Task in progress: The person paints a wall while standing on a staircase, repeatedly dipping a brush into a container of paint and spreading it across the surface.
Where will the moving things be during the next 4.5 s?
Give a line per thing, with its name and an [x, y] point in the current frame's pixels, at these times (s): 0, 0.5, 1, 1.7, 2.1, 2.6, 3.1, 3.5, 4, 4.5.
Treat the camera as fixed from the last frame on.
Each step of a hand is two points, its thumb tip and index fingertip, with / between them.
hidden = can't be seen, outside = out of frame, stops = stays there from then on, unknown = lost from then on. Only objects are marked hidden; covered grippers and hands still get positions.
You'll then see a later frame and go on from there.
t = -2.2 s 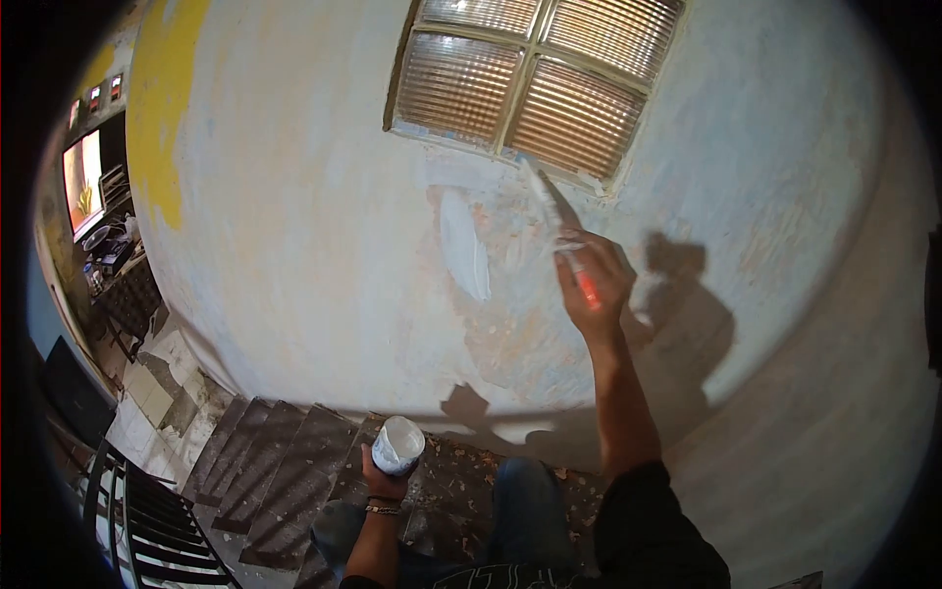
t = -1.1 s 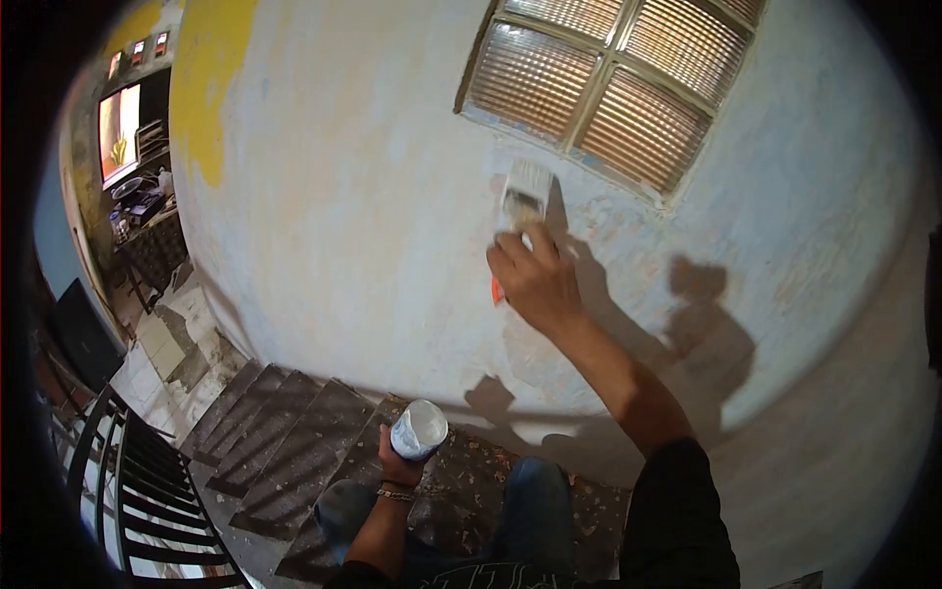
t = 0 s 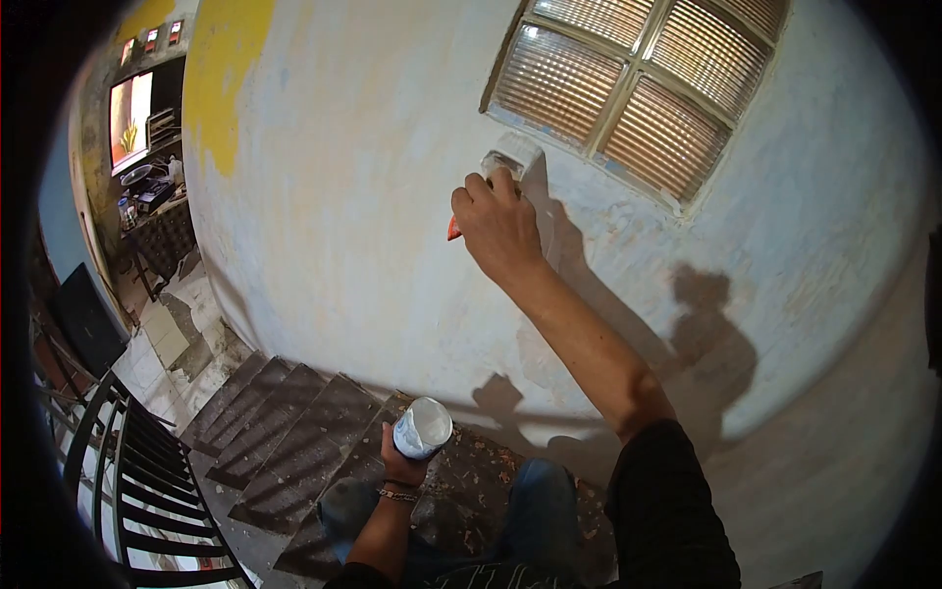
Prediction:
paintbrush with orange-tipped handle: [496, 177] [508, 186] [548, 224] [623, 266] [654, 258] [545, 344] [589, 215] [533, 317] [495, 381] [490, 305]
cut plastic bottle paint container: [422, 428] [419, 429] [420, 429] [436, 427] [448, 427] [454, 427] [449, 423] [433, 418] [420, 415] [408, 415]
left hand: [382, 423]/[414, 409] [380, 423]/[411, 411] [382, 424]/[412, 411] [400, 418]/[431, 409] [412, 418]/[442, 409] [419, 418]/[450, 408] [411, 415]/[443, 404] [396, 413]/[425, 399] [380, 414]/[409, 397] [369, 415]/[396, 398]
right hand: [475, 212]/[473, 207] [487, 219]/[484, 218] [530, 259]/[529, 257] [609, 298]/[607, 294] [634, 296]/[632, 290] [539, 372]/[536, 367] [594, 239]/[581, 227] [536, 351]/[528, 343] [492, 413]/[490, 409] [481, 342]/[482, 339]

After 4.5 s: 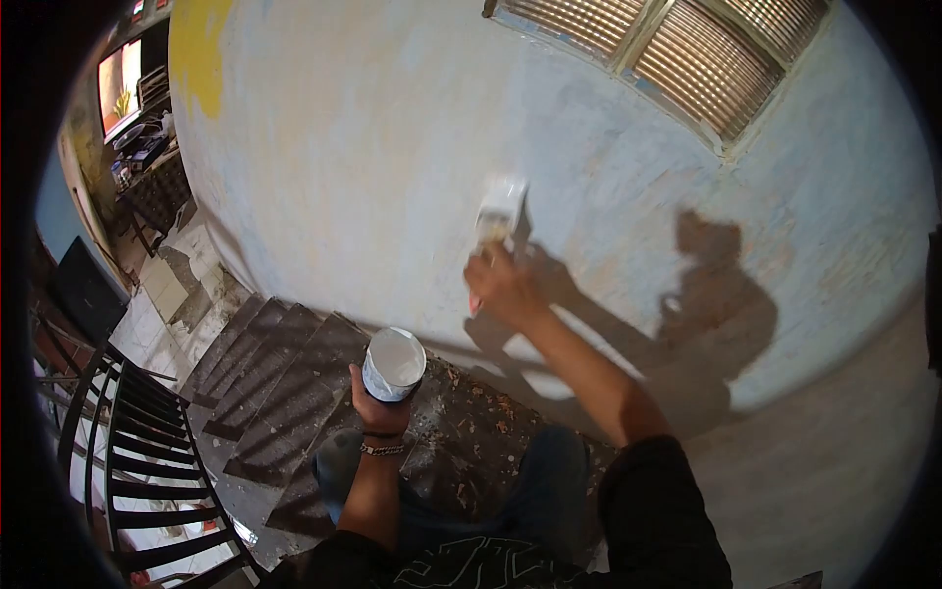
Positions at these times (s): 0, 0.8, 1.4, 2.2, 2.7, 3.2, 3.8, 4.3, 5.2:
paintbrush with orange-tipped handle: [490, 239] [517, 344] [515, 322] [577, 376] [578, 390] [606, 379] [632, 322] [581, 321] [611, 295]
cut plastic bottle paint container: [393, 365] [415, 362] [428, 363] [483, 381] [516, 397] [535, 366] [511, 371] [461, 370] [433, 364]
left hand: [350, 365]/[381, 344] [374, 360]/[403, 344] [386, 358]/[417, 342] [447, 366]/[481, 359] [484, 374]/[511, 374] [505, 351]/[533, 349] [477, 358]/[507, 354] [423, 360]/[457, 351] [390, 360]/[423, 346]
right hand: [478, 282]/[479, 278] [509, 374]/[502, 367] [510, 360]/[505, 355] [599, 372]/[596, 369] [586, 380]/[587, 377] [609, 398]/[610, 385] [639, 357]/[641, 343] [578, 336]/[584, 324] [600, 314]/[612, 307]

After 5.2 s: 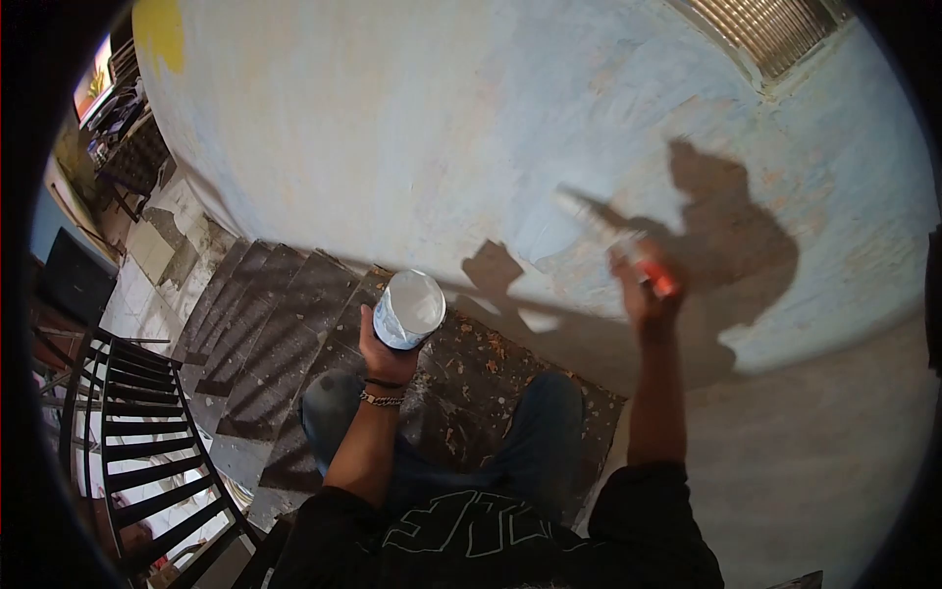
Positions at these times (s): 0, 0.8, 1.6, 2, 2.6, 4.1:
paintbrush with orange-tipped handle: [618, 237] [563, 270] [464, 282] [519, 228] [567, 298] [571, 269]
cut plastic bottle paint container: [409, 309] [260, 316] [264, 321] [267, 319] [279, 311] [299, 299]
left hand: [361, 307]/[398, 288] [234, 340]/[247, 309] [236, 348]/[249, 314] [238, 345]/[251, 313] [248, 334]/[264, 303] [269, 319]/[286, 290]
right hand: [603, 259]/[619, 251] [553, 288]/[561, 279] [463, 288]/[471, 280] [509, 242]/[521, 232] [563, 314]/[572, 306] [558, 288]/[571, 277]

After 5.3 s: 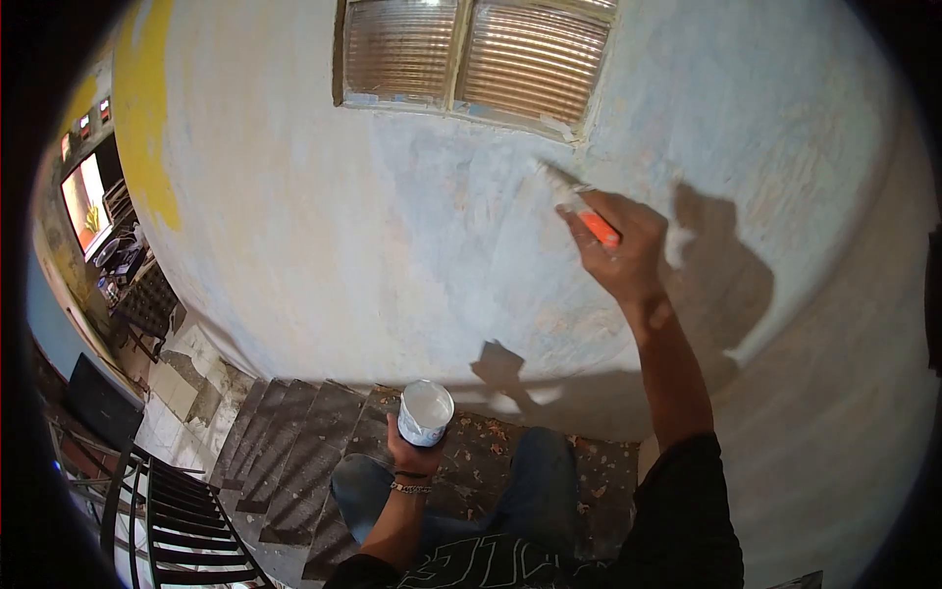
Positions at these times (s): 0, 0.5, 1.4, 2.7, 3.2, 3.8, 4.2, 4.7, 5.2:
paintbrush with orange-tipped handle: [571, 200] [521, 235] [448, 281] [571, 167] [488, 357] [557, 358] [489, 319] [606, 203] [544, 145]
cut plastic bottle paint container: [425, 412] [418, 424] [406, 432] [431, 433] [427, 430] [470, 425] [466, 445] [451, 443] [469, 431]
left hand: [389, 415]/[416, 399] [380, 421]/[409, 404] [369, 431]/[398, 413] [390, 427]/[427, 412] [390, 420]/[422, 410] [431, 418]/[466, 410] [425, 457]/[451, 432] [414, 464]/[435, 433] [426, 447]/[453, 417]
right hand: [566, 213]/[581, 201] [519, 253]/[530, 235] [460, 317]/[448, 305] [566, 180]/[579, 161] [496, 375]/[491, 362] [586, 345]/[584, 345] [487, 321]/[492, 317] [597, 194]/[612, 213] [525, 151]/[545, 161]

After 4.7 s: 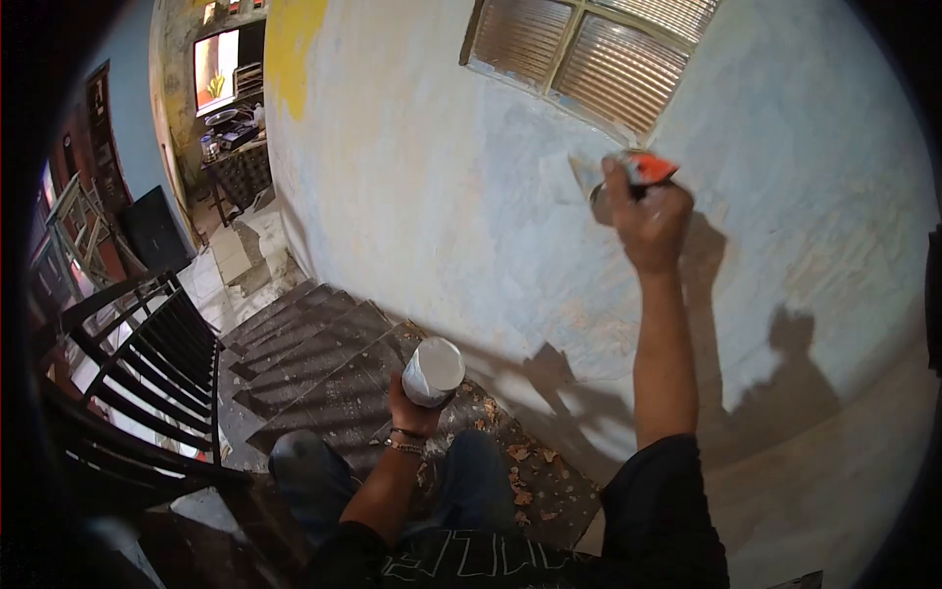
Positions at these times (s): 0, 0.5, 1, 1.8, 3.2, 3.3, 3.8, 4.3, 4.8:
paintbrush with orange-tipped handle: [615, 175] [594, 130] [603, 136] [519, 372] [599, 372] [604, 371] [633, 309] [626, 296] [672, 234]
cut plastic bottle paint container: [433, 371] [453, 368] [447, 367] [476, 393] [545, 363] [550, 355] [574, 318] [484, 333] [455, 312]
left hand: [392, 369]/[426, 357] [410, 359]/[447, 349] [408, 359]/[442, 347] [441, 374]/[468, 370] [514, 347]/[545, 346] [519, 340]/[548, 339] [537, 310]/[568, 308] [447, 322]/[479, 318] [411, 304]/[443, 297]
right hand: [607, 163]/[621, 188] [574, 128]/[593, 145] [585, 136]/[603, 147] [520, 365]/[527, 373] [614, 395]/[616, 377] [614, 398]/[615, 377] [637, 335]/[646, 322] [633, 313]/[640, 298] [670, 236]/[674, 224]

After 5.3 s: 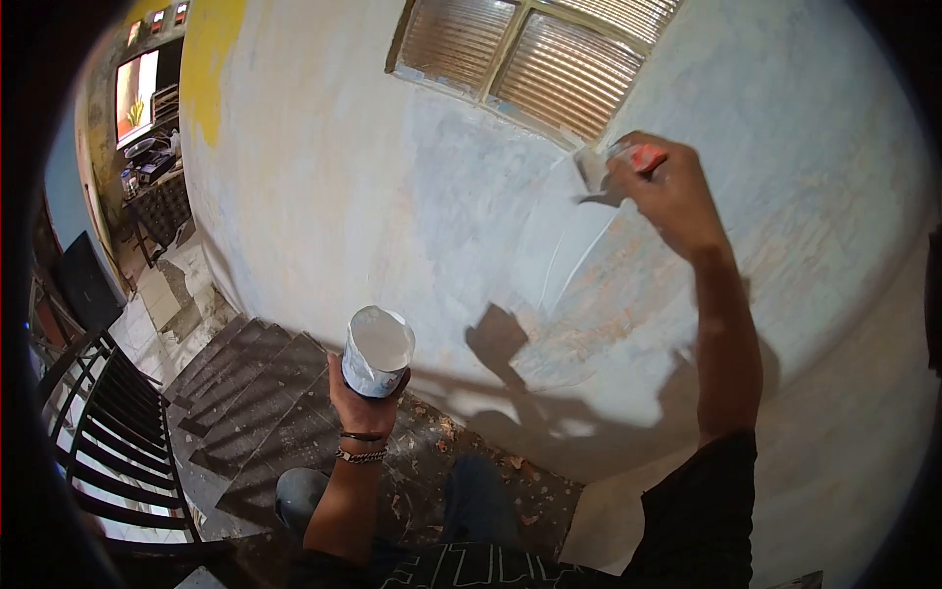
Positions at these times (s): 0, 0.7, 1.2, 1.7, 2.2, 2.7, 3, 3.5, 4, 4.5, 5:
paintbrush with orange-tipped handle: [615, 168] [607, 194] [671, 242] [580, 304] [539, 308] [493, 365] [519, 331] [479, 369] [493, 373] [482, 391] [601, 347]
cut plastic bottle paint container: [377, 352] [388, 359] [386, 354] [390, 356] [379, 355] [301, 355] [203, 417] [176, 457] [180, 446] [175, 461] [183, 452]
left hand: [330, 355]/[360, 338] [335, 357]/[369, 340] [336, 355]/[367, 338] [341, 354]/[372, 339] [328, 357]/[363, 339] [262, 369]/[283, 346] [186, 442]/[193, 412] [170, 478]/[172, 444] [174, 468]/[176, 432] [170, 478]/[171, 441] [180, 471]/[178, 434]
right hand: [617, 165]/[621, 165] [609, 190]/[609, 182] [671, 248]/[670, 231] [580, 339]/[580, 333] [546, 318]/[545, 313] [500, 385]/[503, 372] [519, 344]/[523, 333] [482, 380]/[486, 373] [497, 383]/[499, 374] [489, 402]/[490, 396] [593, 351]/[596, 342]

